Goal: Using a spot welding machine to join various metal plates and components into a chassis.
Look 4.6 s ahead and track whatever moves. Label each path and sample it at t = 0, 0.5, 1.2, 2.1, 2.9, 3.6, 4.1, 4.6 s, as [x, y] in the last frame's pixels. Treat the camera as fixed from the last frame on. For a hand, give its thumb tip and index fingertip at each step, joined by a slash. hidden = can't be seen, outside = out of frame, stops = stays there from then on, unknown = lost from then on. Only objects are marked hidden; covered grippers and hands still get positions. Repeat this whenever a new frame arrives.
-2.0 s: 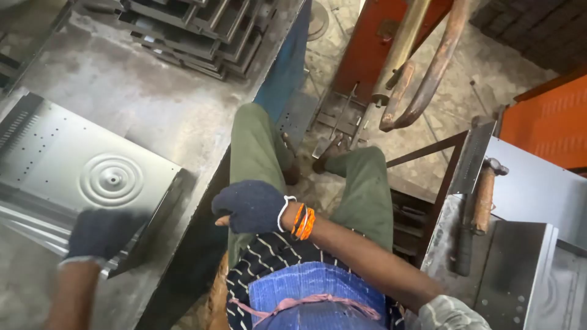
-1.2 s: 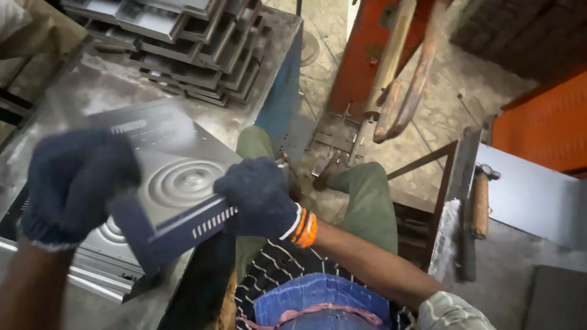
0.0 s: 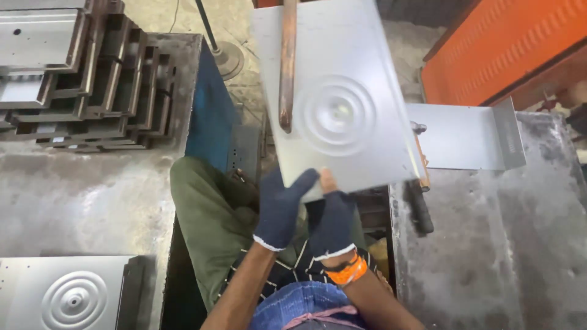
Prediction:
metal chassis plate with embossed rings: [335, 96] [308, 93] [319, 95] [310, 88] [301, 95] stops
narrow metal side panel with holes: [37, 39] [37, 39] [5, 47] [128, 166] [227, 166] [236, 118] [232, 113] [233, 105]
left hand: [312, 175]/[313, 166] [290, 169]/[295, 163] [102, 73]/[29, 39] [84, 157]/[46, 153] [226, 138]/[241, 140] [220, 90]/[245, 87] [267, 164]/[268, 155] [274, 152]/[261, 123]
right hand: [319, 186]/[312, 175] [309, 168]/[313, 155] [319, 172]/[328, 160] [319, 160]/[326, 144] [317, 165]/[322, 148] [318, 185]/[314, 168] [323, 186]/[321, 169] [355, 181]/[340, 168]

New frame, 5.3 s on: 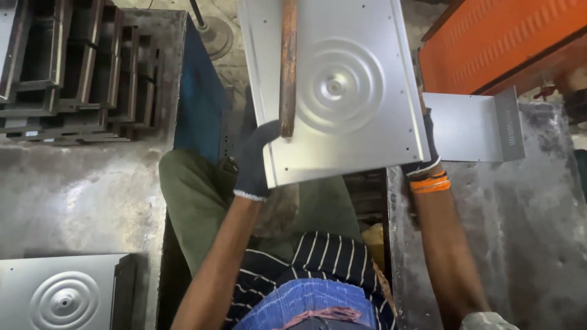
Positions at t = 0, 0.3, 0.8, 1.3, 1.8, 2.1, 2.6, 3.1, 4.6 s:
metal chassis plate with embossed rings: [332, 73] [342, 49] [338, 48] [290, 89] [272, 90] [275, 92] [325, 83] [367, 85] [393, 76]
narrow metal side panel with holes: [257, 92] [267, 71] [263, 70] [229, 133] [246, 163] [254, 164] [319, 158] [365, 160] [396, 149]
left hand: [276, 128]/[272, 100] [284, 92]/[265, 56] [279, 94]/[276, 73] [280, 165]/[296, 150] [272, 168]/[258, 152] [147, 116]/[149, 114] [208, 110]/[208, 94] [267, 119]/[253, 94] [330, 164]/[274, 107]
right hand: [424, 104]/[402, 93] [431, 80]/[407, 72] [428, 72]/[405, 67] [443, 64]/[422, 64] [356, 134]/[348, 113] [353, 135]/[343, 107] [422, 113]/[412, 111] [464, 109]/[451, 99] [504, 84]/[491, 82]

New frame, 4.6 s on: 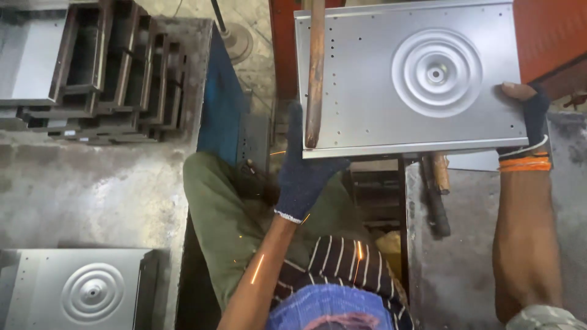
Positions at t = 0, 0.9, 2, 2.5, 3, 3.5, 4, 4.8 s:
metal chassis plate with embossed rings: [411, 78] [342, 72] [278, 72] [315, 79] [325, 87] [269, 75] [255, 81] [355, 98]
narrow metal side panel with holes: [413, 149] [340, 147] [276, 146] [314, 153] [323, 160] [266, 149] [255, 155] [348, 169]
left hand: [348, 161]/[295, 106] [278, 153]/[245, 112] [220, 156]/[182, 117] [251, 158]/[218, 119] [260, 160]/[231, 122] [188, 138]/[175, 115] [112, 150]/[154, 126] [250, 145]/[263, 133]
right hand: [525, 87]/[512, 84] [444, 89]/[434, 89] [377, 95]/[360, 75] [414, 97]/[397, 95] [423, 105]/[410, 98] [368, 96]/[353, 82] [355, 100]/[340, 77] [443, 121]/[422, 105]

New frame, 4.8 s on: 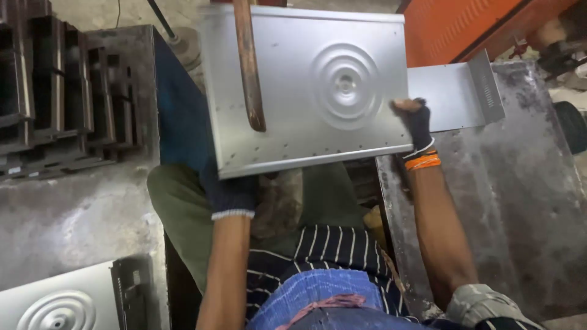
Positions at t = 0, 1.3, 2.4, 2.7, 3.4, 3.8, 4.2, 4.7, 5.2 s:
metal chassis plate with embossed rings: [310, 90] [307, 137] [317, 132] [319, 134] [313, 120] [312, 130] [310, 154] [399, 164] [209, 219]
narrow metal side panel with holes: [316, 161] [249, 148] [258, 142] [260, 142] [254, 130] [256, 139] [249, 166] [263, 194] [291, 201]
left hand: [214, 154]/[226, 139] [221, 97]/[238, 109] [233, 94]/[248, 102] [236, 92]/[249, 100] [228, 74]/[244, 92] [231, 88]/[245, 98] [222, 118]/[235, 118] [164, 203]/[179, 199] [220, 170]/[222, 205]
right hand: [397, 99]/[377, 86] [289, 90]/[313, 105] [299, 86]/[325, 102] [302, 91]/[330, 109] [296, 78]/[324, 91] [295, 80]/[323, 93] [290, 115]/[321, 131] [372, 142]/[369, 165] [346, 137]/[331, 124]

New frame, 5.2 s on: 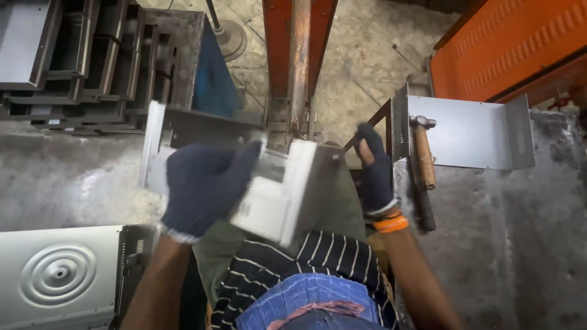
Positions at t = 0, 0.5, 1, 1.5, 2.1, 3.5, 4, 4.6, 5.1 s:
metal chassis plate with embossed rings: [229, 188] [229, 102] [242, 80] [249, 82] [252, 72] [255, 81] [253, 87] [335, 208] [531, 226]
narrow metal side panel with holes: [310, 188] [304, 128] [308, 112] [311, 111] [314, 107] [320, 109] [320, 115] [397, 194] [585, 293]
left hand: [250, 144]/[242, 179] [279, 93]/[255, 110] [280, 83]/[260, 103] [282, 81]/[261, 102] [284, 84]/[266, 102] [299, 74]/[278, 84] [296, 76]/[275, 91] [320, 140]/[299, 183] [530, 276]/[531, 255]
right hand: [372, 141]/[358, 125] [321, 96]/[319, 89] [322, 85]/[316, 89] [325, 85]/[318, 88] [326, 88]/[324, 89] [337, 75]/[332, 94] [335, 79]/[331, 94] [379, 116]/[357, 142] outside/[586, 271]

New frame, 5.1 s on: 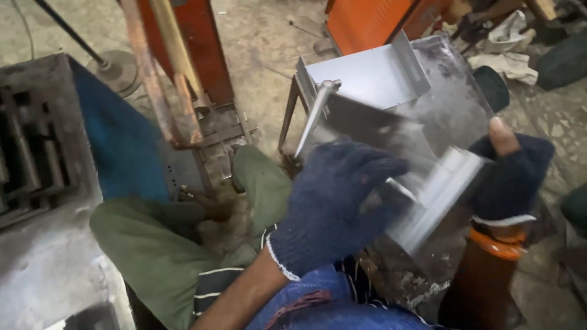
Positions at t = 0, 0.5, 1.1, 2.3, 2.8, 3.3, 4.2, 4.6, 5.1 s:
metal chassis plate with embossed rings: [385, 160] [442, 162] [382, 170] stops
narrow metal side panel with holes: [438, 200] [389, 171] [361, 184] stops
metal chassis plate with embossed rings: outside outside outside outside [25, 323] outside [226, 137] [140, 121] [168, 113]
left hand: [400, 205]/[398, 184] [343, 169]/[344, 162] [249, 184]/[245, 184] outside unknown
right hand: [487, 131]/[477, 164] [393, 132]/[409, 145] [265, 172]/[264, 161] [163, 292]/[163, 281] [169, 306]/[148, 301] [177, 250]/[167, 258] [258, 156]/[230, 155] [296, 134]/[263, 129] [222, 198]/[221, 190]

